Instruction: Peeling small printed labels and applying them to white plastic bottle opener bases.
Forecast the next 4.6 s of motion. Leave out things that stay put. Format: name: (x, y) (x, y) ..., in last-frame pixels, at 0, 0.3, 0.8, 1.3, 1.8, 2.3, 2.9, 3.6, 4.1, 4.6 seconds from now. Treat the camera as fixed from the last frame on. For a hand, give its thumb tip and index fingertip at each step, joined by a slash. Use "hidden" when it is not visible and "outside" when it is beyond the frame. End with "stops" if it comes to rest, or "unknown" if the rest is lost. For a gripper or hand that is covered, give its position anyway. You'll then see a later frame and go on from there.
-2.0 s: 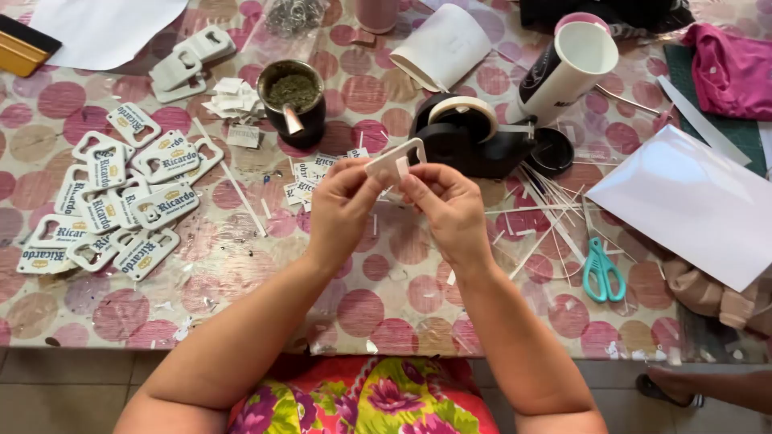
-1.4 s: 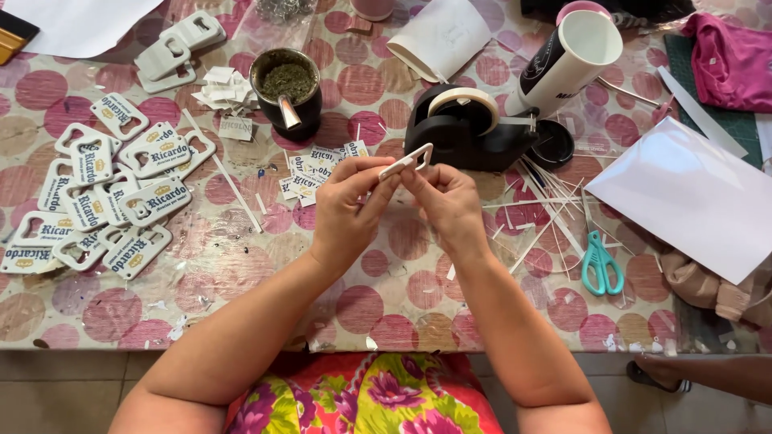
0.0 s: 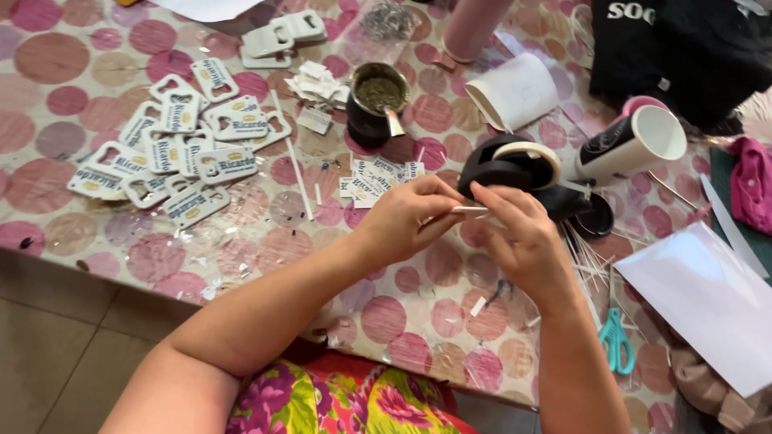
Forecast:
white plastic bottle opener: (466, 210) (404, 244) (294, 19) (292, 28) stops
white plastic bottle opener: (215, 80) (215, 80) (215, 80) (215, 80) (218, 77) (236, 118) (364, 189) (384, 174) (412, 174) (429, 173)
left hand: (462, 213)/(465, 213) (385, 243)/(386, 248) (284, 6)/(273, 18) (243, 56)/(241, 50) (240, 102)/(221, 58) (238, 117)/(230, 131) (355, 210)/(361, 190) (381, 191)/(383, 179) (408, 189)/(411, 176) (427, 190)/(431, 172)
right hand: (481, 222)/(475, 190) (450, 261)/(452, 217) (459, 244)/(456, 219) (460, 243)/(460, 219) (444, 241)/(442, 220) (424, 197)/(416, 172) (419, 219)/(415, 211) (393, 219)/(393, 202) (413, 214)/(406, 204) (416, 228)/(411, 218)

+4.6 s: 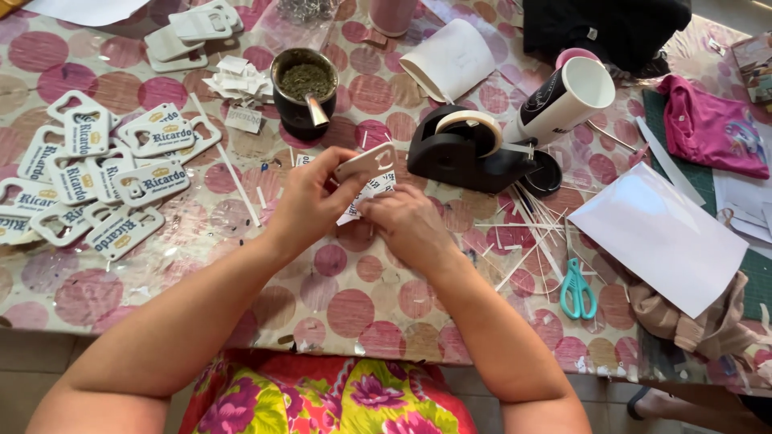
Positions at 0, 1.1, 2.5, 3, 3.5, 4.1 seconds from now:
white plastic bottle opener: (365, 163) (360, 172) (380, 184) (381, 191) (385, 191) (387, 196)
small printed paper label: (379, 186) (396, 181) (404, 185) (390, 190) (382, 194) (384, 198)
left hand: (365, 181)/(367, 161) (355, 193)/(358, 171) (374, 198)/(376, 168) (373, 204)/(382, 173) (377, 206)/(383, 174) (375, 206)/(379, 181)
right hand: (367, 219)/(361, 209) (410, 204)/(394, 194) (410, 190)/(413, 173) (407, 187)/(410, 183) (394, 197)/(400, 191) (395, 196)/(415, 174)

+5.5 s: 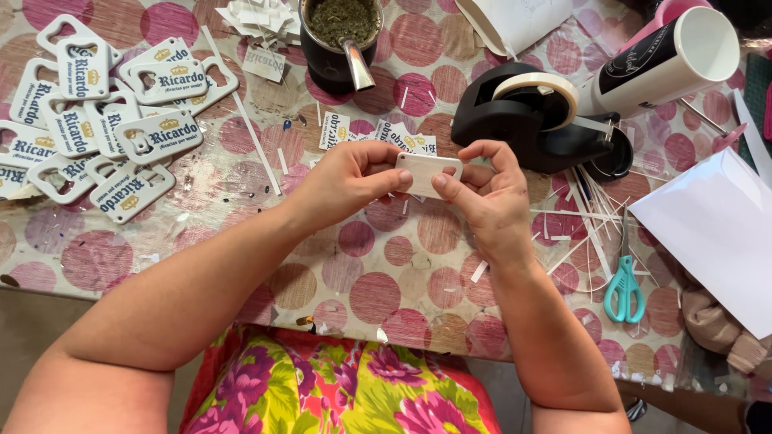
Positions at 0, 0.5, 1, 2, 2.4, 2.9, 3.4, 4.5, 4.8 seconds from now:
white plastic bottle opener: (428, 175) (426, 174) (427, 173) (428, 174) (427, 174) (449, 180) (534, 157) (529, 166) (478, 164)
small printed paper label: (423, 176) (423, 176) (423, 175) (423, 175) (423, 175) (444, 179) hidden (523, 166) (472, 164)
small piece of white tape: hidden hidden hidden hidden hidden hidden (586, 123) (604, 166) (537, 155)
left hand: (405, 177)/(415, 167) (404, 173)/(413, 162) (403, 174)/(413, 162) (405, 174)/(416, 163) (411, 175)/(416, 167) (427, 183)/(436, 179) (540, 157)/(534, 145) (510, 175)/(514, 181) (462, 167)/(467, 170)
right hand: (435, 178)/(462, 154) (458, 160)/(467, 150) (446, 171)/(464, 153) (435, 178)/(462, 152) (435, 179)/(463, 153) (491, 158)/(503, 135) (596, 123)/(592, 128) (602, 180)/(622, 160) (537, 174)/(534, 168)

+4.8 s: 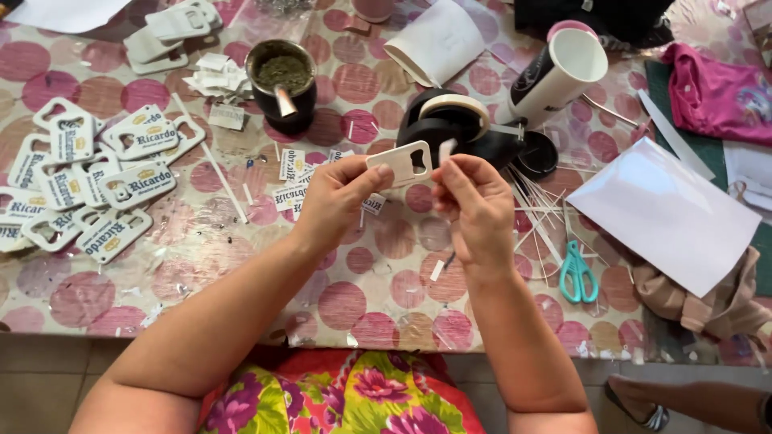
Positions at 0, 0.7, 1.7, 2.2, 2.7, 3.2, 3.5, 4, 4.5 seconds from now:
white plastic bottle opener: (399, 164) (395, 159) (382, 173) (381, 177) (282, 233) (99, 30) (95, 45) stops
white plastic bottle opener: (142, 136) (142, 136) (142, 136) (142, 136) (142, 136) (142, 136) (142, 136) (152, 141) (146, 113)
small printed paper label: (394, 165) (393, 164) (384, 177) hidden hidden hidden hidden hidden hidden
small piece of white tape: (446, 151) (399, 164) hidden hidden hidden hidden hidden hidden hidden
left hand: (387, 168)/(392, 170) (386, 172)/(393, 172) (379, 178)/(371, 189) (388, 185)/(392, 188) (288, 243)/(308, 240) (91, 37)/(92, 49) (82, 43)/(60, 46) (152, 160)/(151, 134) (151, 146)/(149, 95)
right hand: (449, 166)/(447, 162) (402, 171)/(401, 176) (389, 190)/(387, 188) (396, 176)/(396, 168) (426, 176)/(418, 159) (423, 186)/(421, 169) (422, 183)/(421, 166) (440, 168)/(442, 155) (367, 224)/(372, 190)

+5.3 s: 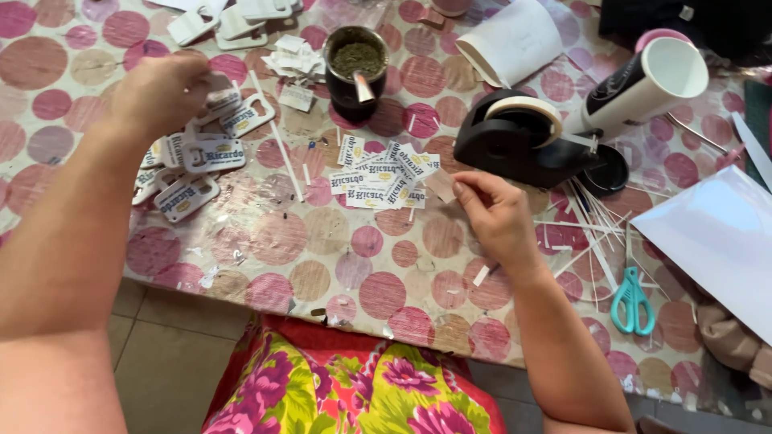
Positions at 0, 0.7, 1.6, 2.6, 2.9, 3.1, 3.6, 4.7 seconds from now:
white plastic bottle opener: (215, 90) (423, 175) (429, 177) (434, 187) stops
small printed paper label: (442, 184) (474, 176) (435, 183) (431, 188) stops
left hand: (200, 85)/(207, 85) (412, 168)/(417, 142) (416, 198)/(423, 161) (418, 199)/(424, 170) (417, 200)/(426, 169) (422, 204)/(430, 167) (416, 200)/(427, 179) (417, 195)/(424, 178)
right hand: (455, 187)/(450, 180) (484, 184)/(489, 169) (447, 190)/(450, 181) (440, 199)/(468, 166) (442, 199)/(469, 170) (443, 201)/(470, 173) (439, 201)/(466, 176) (438, 205)/(463, 175)

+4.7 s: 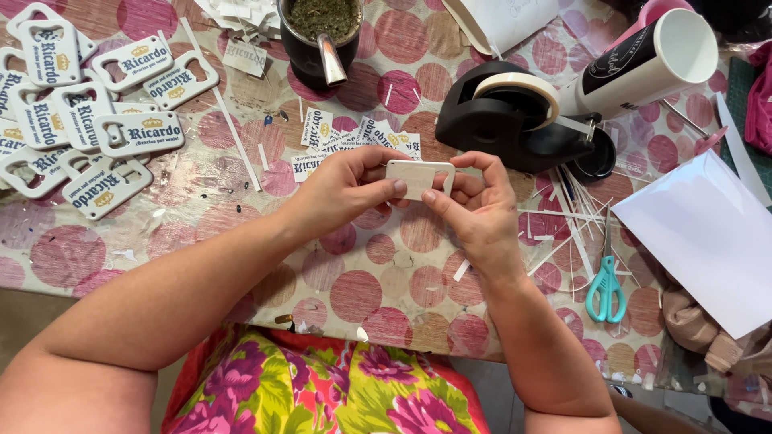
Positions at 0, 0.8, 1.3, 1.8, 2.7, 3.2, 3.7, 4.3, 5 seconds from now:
left hand: (402, 185)/(410, 162) (402, 184)/(411, 163) (402, 185)/(412, 163) (403, 188)/(413, 164) (404, 190)/(418, 162) (403, 188)/(418, 161) (400, 187)/(413, 162) (402, 190)/(413, 165) (394, 165)/(407, 170)
right hand: (425, 195)/(454, 161) (424, 197)/(453, 161) (424, 196)/(453, 161) (428, 191)/(453, 160) (433, 188)/(457, 160) (432, 189)/(458, 161) (445, 177)/(459, 155) (432, 189)/(458, 160) (431, 190)/(460, 160)

